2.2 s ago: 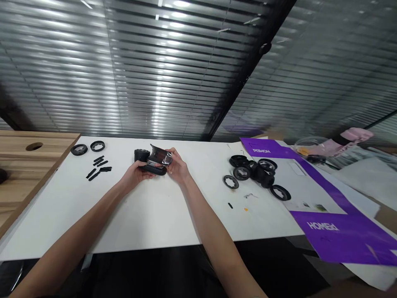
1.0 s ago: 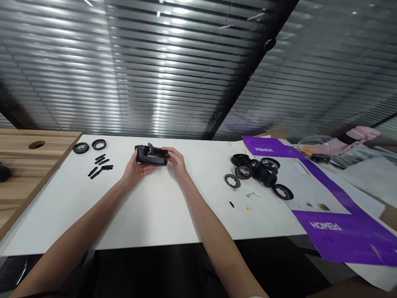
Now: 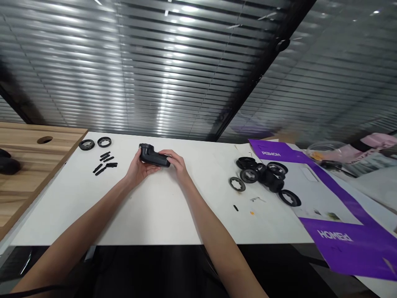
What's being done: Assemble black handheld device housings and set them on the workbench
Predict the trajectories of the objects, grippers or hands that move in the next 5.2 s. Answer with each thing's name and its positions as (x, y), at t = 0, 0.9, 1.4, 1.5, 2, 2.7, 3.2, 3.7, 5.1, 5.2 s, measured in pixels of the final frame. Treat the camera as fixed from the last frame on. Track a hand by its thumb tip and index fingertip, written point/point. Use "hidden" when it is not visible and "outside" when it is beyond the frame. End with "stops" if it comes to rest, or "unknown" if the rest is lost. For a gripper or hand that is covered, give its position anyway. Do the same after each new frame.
left hand: (141, 147)/(154, 152) (142, 147)/(153, 152) (142, 147)/(153, 151) (142, 147)/(152, 151) (141, 146)/(152, 151) (145, 148)/(154, 151) (145, 148)/(154, 152) (145, 148)/(155, 151) (146, 146)/(145, 151) (147, 147)/(145, 152)
right hand: (167, 156)/(159, 155) (152, 167)/(154, 154) (152, 168)/(154, 152) (151, 168)/(154, 153) (151, 167)/(155, 153) (149, 167)/(156, 154) (151, 168)/(153, 156) (149, 167)/(155, 156) (162, 151)/(156, 152) (164, 150)/(157, 151)

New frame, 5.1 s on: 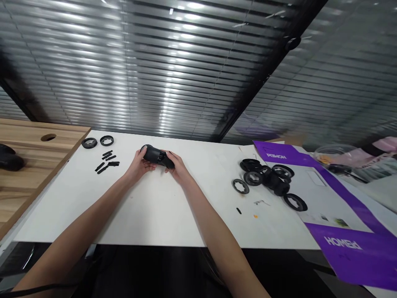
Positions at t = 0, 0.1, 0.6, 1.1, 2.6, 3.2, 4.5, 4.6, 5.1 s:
curved black housing cover: (169, 161) (171, 161) (171, 161) (170, 160) (176, 155) (165, 158) stops
left hand: (149, 145)/(147, 150) (149, 146)/(148, 151) (150, 149)/(148, 151) (149, 149)/(147, 150) (146, 147)/(142, 150) (154, 157)/(149, 149) (149, 149)/(148, 154) stops
right hand: (164, 151)/(158, 152) (166, 150)/(159, 151) (166, 151)/(159, 151) (167, 152)/(159, 150) (175, 150)/(174, 147) (168, 152)/(162, 151) (168, 152)/(167, 143) (168, 152)/(166, 143) (165, 152)/(164, 151)

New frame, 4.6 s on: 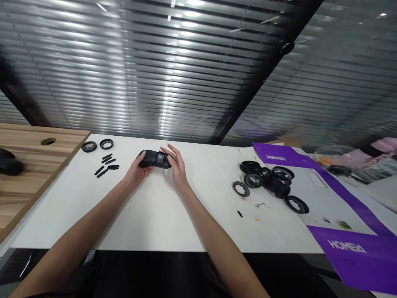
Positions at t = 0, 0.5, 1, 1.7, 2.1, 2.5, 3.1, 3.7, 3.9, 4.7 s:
left hand: (147, 151)/(148, 156) (149, 152)/(151, 157) (148, 151)/(150, 158) (148, 150)/(149, 157) (149, 151)/(150, 157) (149, 152)/(151, 158) (142, 148)/(151, 156) (155, 156)/(154, 153) (161, 163)/(144, 147) (153, 158)/(147, 147)
right hand: (168, 155)/(166, 146) (165, 155)/(163, 153) (165, 160)/(162, 153) (161, 157)/(160, 154) (159, 156)/(160, 155) (161, 156)/(159, 152) (161, 156)/(162, 158) (169, 149)/(167, 157) (168, 151)/(163, 158) (162, 151)/(156, 168)

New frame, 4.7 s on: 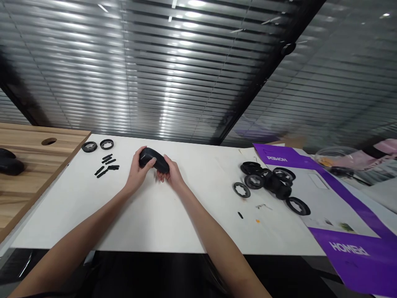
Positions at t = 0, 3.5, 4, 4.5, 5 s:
black handheld device housing: (154, 159) outside outside hidden hidden
right hand: (163, 152)/(156, 168) outside outside outside (285, 201)/(282, 196)

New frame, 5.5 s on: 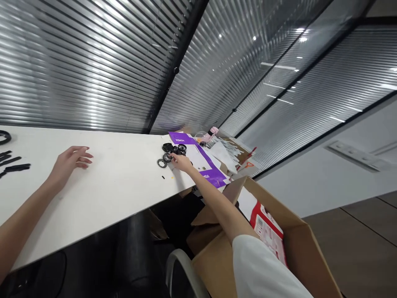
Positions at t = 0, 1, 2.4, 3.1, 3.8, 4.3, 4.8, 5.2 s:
small round black cap: (171, 156) (88, 148) (84, 150) (87, 147) (91, 144) (91, 145) (93, 145) (93, 150)
black handheld device housing: hidden hidden hidden hidden hidden hidden outside (81, 163)
left hand: (91, 148)/(89, 150) (87, 142)/(91, 143) (86, 147)/(87, 144) (87, 146)/(85, 142) outside unknown
right hand: (173, 160)/(168, 157) (86, 154)/(92, 156) (84, 154)/(92, 160) (84, 151)/(91, 156) (89, 147)/(88, 138) (91, 147)/(91, 138) (94, 146)/(89, 138) (94, 144)/(81, 144)

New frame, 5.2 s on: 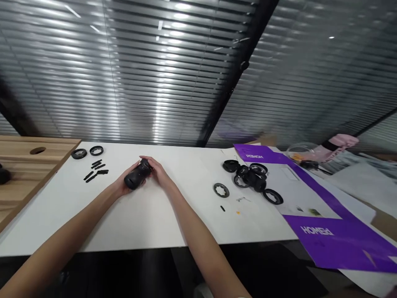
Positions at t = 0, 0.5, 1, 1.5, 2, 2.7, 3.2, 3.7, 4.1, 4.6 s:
small round black cap: (146, 165) (150, 167) (153, 170) (156, 173) (155, 178) (155, 178) (152, 176) (148, 176) stops
black handheld device housing: (136, 175) (144, 177) (143, 181) (143, 186) (143, 191) (143, 193) (142, 189) (137, 187) (144, 185) (142, 186)
left hand: (142, 161)/(147, 169) (144, 163)/(149, 170) (146, 162)/(151, 173) (151, 167)/(154, 167) (152, 170)/(154, 173) stops
right hand: (147, 159)/(138, 158) (149, 158)/(139, 159) (149, 162)/(151, 163) (152, 154)/(145, 164) (144, 165)/(140, 173) (148, 163)/(143, 174) (147, 164)/(143, 174) (146, 164)/(139, 172) (147, 160)/(149, 173) (147, 163)/(150, 174)

